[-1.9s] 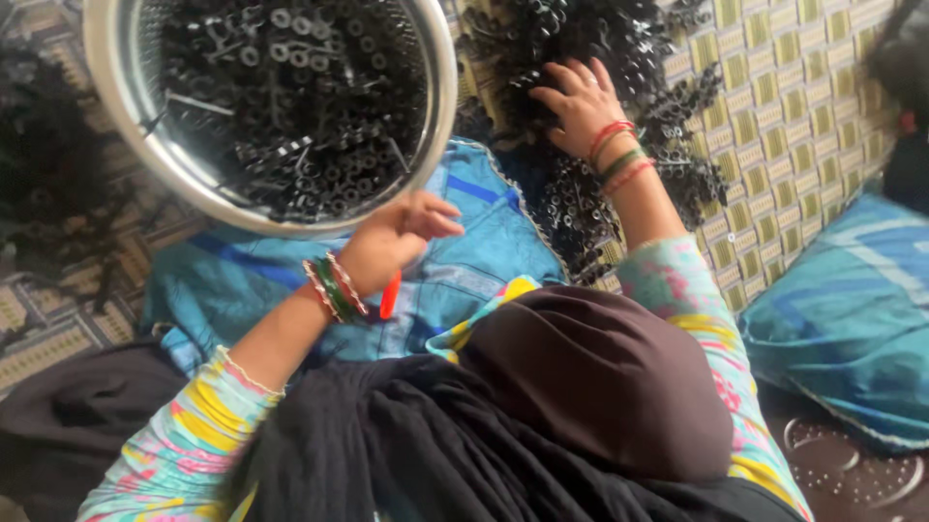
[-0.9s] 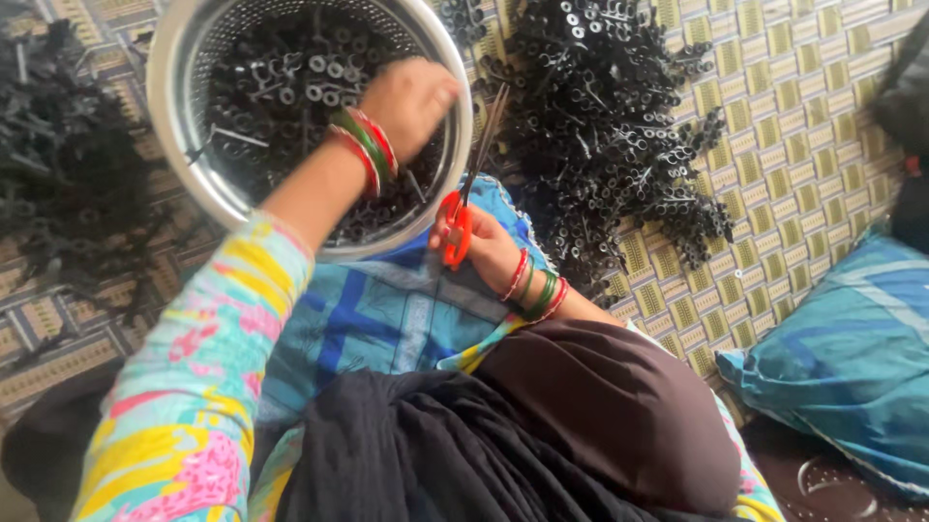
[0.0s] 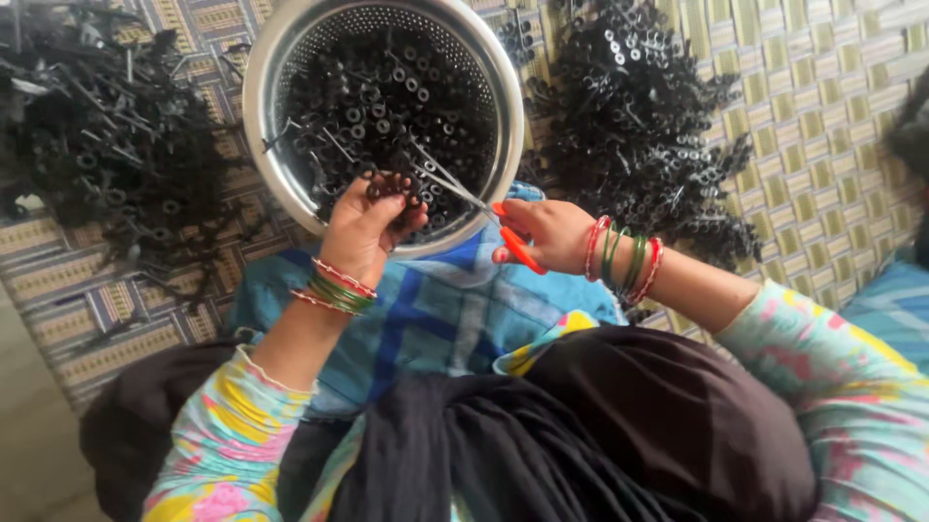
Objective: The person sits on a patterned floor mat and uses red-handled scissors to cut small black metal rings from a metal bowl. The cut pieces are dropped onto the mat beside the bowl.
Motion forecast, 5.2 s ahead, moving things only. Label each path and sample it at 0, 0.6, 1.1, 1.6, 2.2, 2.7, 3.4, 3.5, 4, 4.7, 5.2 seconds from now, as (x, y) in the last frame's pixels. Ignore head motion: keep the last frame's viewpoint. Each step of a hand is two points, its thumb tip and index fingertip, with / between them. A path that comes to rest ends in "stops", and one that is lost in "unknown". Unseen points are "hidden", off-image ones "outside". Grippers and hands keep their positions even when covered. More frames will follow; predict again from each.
red-handled scissors: (479, 204) (454, 239) (451, 244) (456, 239) (455, 224) (460, 217) (459, 211) (460, 208) (478, 194) (477, 162) (492, 180)
blue patterned cushion: (414, 304) (414, 304) (414, 304) (414, 304) (414, 304) (414, 304) (414, 304) (414, 304) (397, 293) (345, 279) (376, 303)
sprig of black rings: (392, 188) (404, 219) (411, 235) (409, 235) (412, 205) (415, 214) hidden hidden hidden hidden hidden
left hand: (397, 196)/(398, 182) (431, 236)/(416, 214) (433, 249)/(421, 217) (427, 251)/(434, 236) (419, 202)/(410, 195) (434, 212)/(427, 194) (207, 163)/(233, 156) (214, 174)/(239, 171) (360, 359)/(373, 332) (366, 281)/(389, 274) (339, 360)/(361, 347)
right hand: (495, 262)/(504, 222) (473, 278)/(483, 247) (469, 278)/(477, 258) (469, 272)/(484, 273) (462, 270)/(468, 233) (471, 264)/(479, 251) (469, 250)/(480, 256) (471, 247)/(482, 255) (480, 243)/(480, 244) (499, 234)/(491, 230) (509, 251)/(498, 245)

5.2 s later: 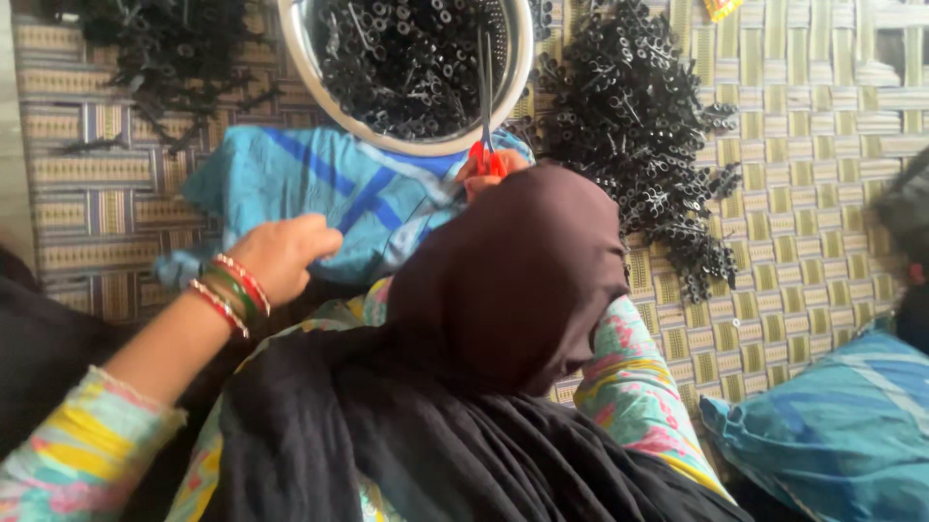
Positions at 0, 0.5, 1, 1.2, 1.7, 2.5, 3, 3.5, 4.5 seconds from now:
red-handled scissors: (486, 130) (504, 140) (499, 138) (498, 134) (462, 141) (449, 154) (450, 158) (456, 146) (442, 157)
blue patterned cushion: (348, 203) (376, 236) (372, 216) stops
sprig of black rings: hidden hidden hidden hidden (400, 97) (421, 122) (419, 134) (405, 89) (426, 144)
left hand: (300, 260)/(324, 252) (312, 314)/(328, 297) (355, 98)/(376, 90) (346, 99)/(339, 102) (411, 106)/(400, 93) (432, 141)/(431, 120) (428, 155)/(433, 141) (412, 106)/(410, 96) (426, 148)/(422, 129)
right hand: (488, 203)/(480, 198) (497, 200)/(488, 192) (477, 187)/(464, 171) (475, 182)/(468, 165) (452, 178)/(463, 179) (442, 194)/(465, 190) (443, 196)/(464, 193) (446, 177)/(453, 193) (439, 192)/(452, 206)

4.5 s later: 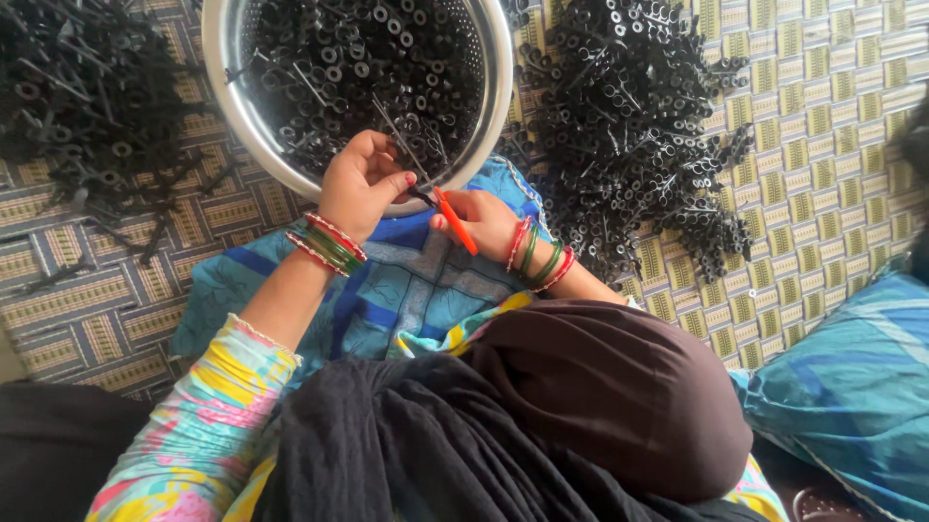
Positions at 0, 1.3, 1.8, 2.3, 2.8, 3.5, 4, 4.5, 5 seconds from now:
red-handled scissors: (427, 180) (476, 173) (470, 196) (464, 175) (476, 176) (513, 166) (501, 156) (486, 137) (449, 165)
perforated steel bowl: (357, 65) (357, 65) (357, 65) (357, 65) (358, 72) (337, 115) stops
blue patterned cushion: (370, 290) (364, 286) (368, 298) (366, 310) stops
sprig of black rings: hidden hidden hidden hidden hidden hidden (417, 159) (422, 199) (372, 144)
left hand: (408, 175)/(399, 155) (420, 305)/(399, 243) (424, 319)/(416, 315) (320, 153)/(293, 131) (328, 182)/(328, 167) (362, 220)/(356, 217) (425, 180)/(412, 140) (438, 219)/(415, 180) (386, 162)/(386, 150)
right hand: (430, 223)/(447, 228) (471, 200)/(476, 234) (471, 223)/(483, 256) (467, 201)/(476, 236) (476, 195)/(478, 233) (491, 201)/(486, 224) (482, 210)/(475, 200) (448, 194)/(452, 187) (448, 211)/(463, 206)

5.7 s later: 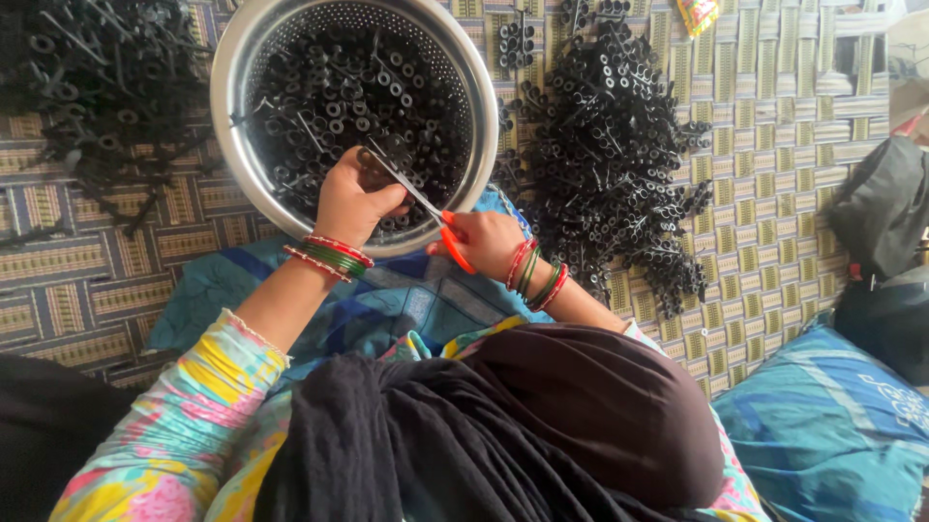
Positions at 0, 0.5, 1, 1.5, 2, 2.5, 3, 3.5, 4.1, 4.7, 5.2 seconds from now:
red-handled scissors: (431, 209) (434, 204) (442, 197) (430, 215) (432, 209) (443, 200) (447, 191) (445, 191) (432, 210) (435, 207) (443, 195)
sprig of black rings: (377, 171) (394, 187) (386, 168) (389, 165) (400, 191) hidden hidden hidden hidden hidden hidden
sprig of black rings: hidden hidden hidden hidden hidden hidden hidden (353, 132) (385, 170) (395, 191) (378, 157)
left hand: (401, 187)/(392, 171) (410, 210)/(411, 193) (388, 181)/(390, 173) (398, 188)/(392, 182) (405, 200)/(399, 193) (331, 154)/(333, 155) (316, 143)/(325, 140) (369, 142)/(371, 128) (406, 188)/(402, 171) (412, 215)/(413, 198) (385, 178)/(388, 164)
right hand: (429, 250)/(453, 235) (431, 249)/(456, 237) (441, 231)/(448, 250) (428, 255)/(450, 253) (433, 249)/(447, 260) (437, 237)/(451, 259) (440, 230)/(446, 250) (435, 234)/(448, 241) (430, 256)/(449, 234) (433, 255)/(455, 237) (442, 234)/(445, 245)

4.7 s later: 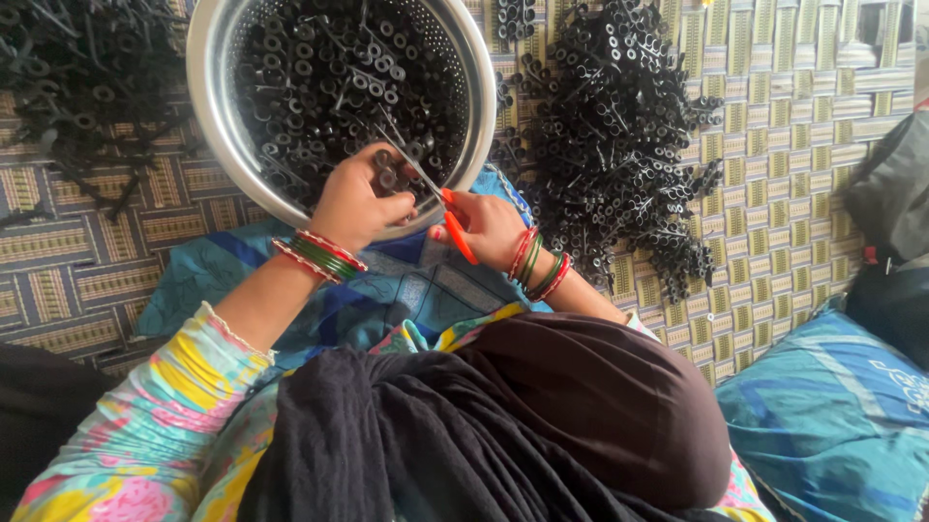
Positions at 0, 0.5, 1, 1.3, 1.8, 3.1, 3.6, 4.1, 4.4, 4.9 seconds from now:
red-handled scissors: (433, 188) (441, 175) (427, 196) (427, 190) (424, 195) (442, 165) (420, 184) (421, 183) (426, 185) (437, 180)
sprig of black rings: (389, 171) (371, 135) (388, 153) (398, 164) (395, 176) hidden hidden hidden hidden hidden
sprig of black rings: hidden hidden hidden hidden hidden (345, 117) (377, 153) (385, 166) (381, 165) (377, 155)
left hand: (408, 196)/(408, 178) (379, 158)/(382, 143) (399, 173)/(388, 166) (400, 179)/(394, 166) (399, 188)/(394, 173) (359, 130)/(358, 111) (398, 175)/(387, 152) (404, 184)/(396, 162) (402, 190)/(402, 169) (386, 179)/(388, 160)
right hand: (431, 238)/(453, 219) (439, 217)/(443, 228) (428, 243)/(444, 231) (429, 236)/(440, 236) (425, 240)/(440, 236) (433, 216)/(453, 217) (425, 237)/(447, 207) (425, 238)/(447, 215) (426, 234)/(452, 217) (431, 221)/(451, 232)

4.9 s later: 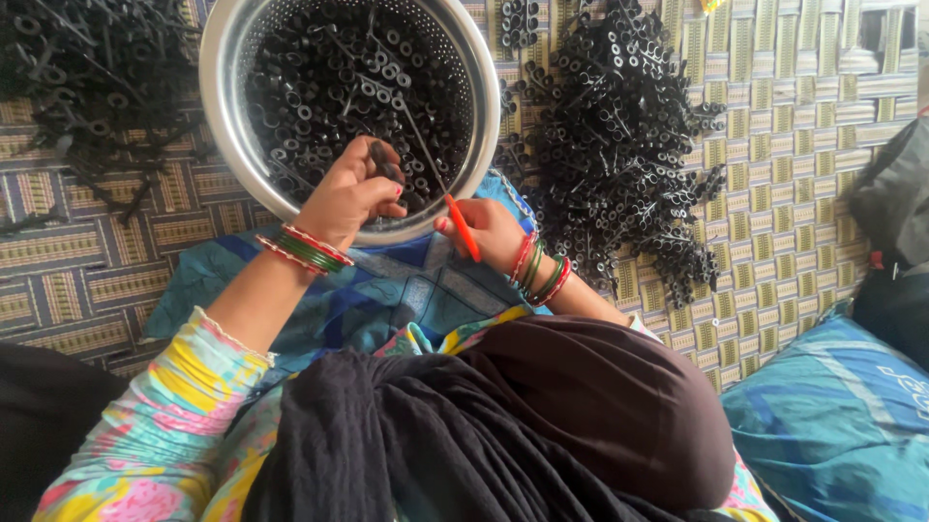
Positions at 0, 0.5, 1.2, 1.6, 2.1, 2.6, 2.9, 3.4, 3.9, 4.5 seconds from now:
red-handled scissors: (441, 186) (428, 204) (429, 203) (427, 199) (438, 189) (442, 179) (432, 181) (431, 194) (430, 196) (437, 190)
sprig of black rings: (383, 161) (394, 168) (404, 185) (410, 202) hidden hidden hidden hidden hidden hidden
sprig of black rings: hidden hidden hidden hidden hidden (334, 57) (378, 135) (383, 157) (388, 170) (368, 179)
left hand: (391, 184)/(394, 165) (397, 181)/(384, 170) (409, 200)/(403, 181) (410, 214)/(403, 191) (286, 26)/(307, 13) (354, 63)/(352, 47) (396, 149)/(388, 132) (409, 179)/(401, 161) (407, 194)/(407, 174) (392, 186)/(394, 172)
right hand: (435, 226)/(456, 237) (433, 251)/(449, 240) (430, 248)/(453, 248) (434, 239)/(444, 249) (433, 222)/(448, 245) (434, 223)/(447, 235) (430, 231)/(455, 214) (431, 241)/(448, 220) (428, 241)/(452, 226) (431, 228)/(453, 239)

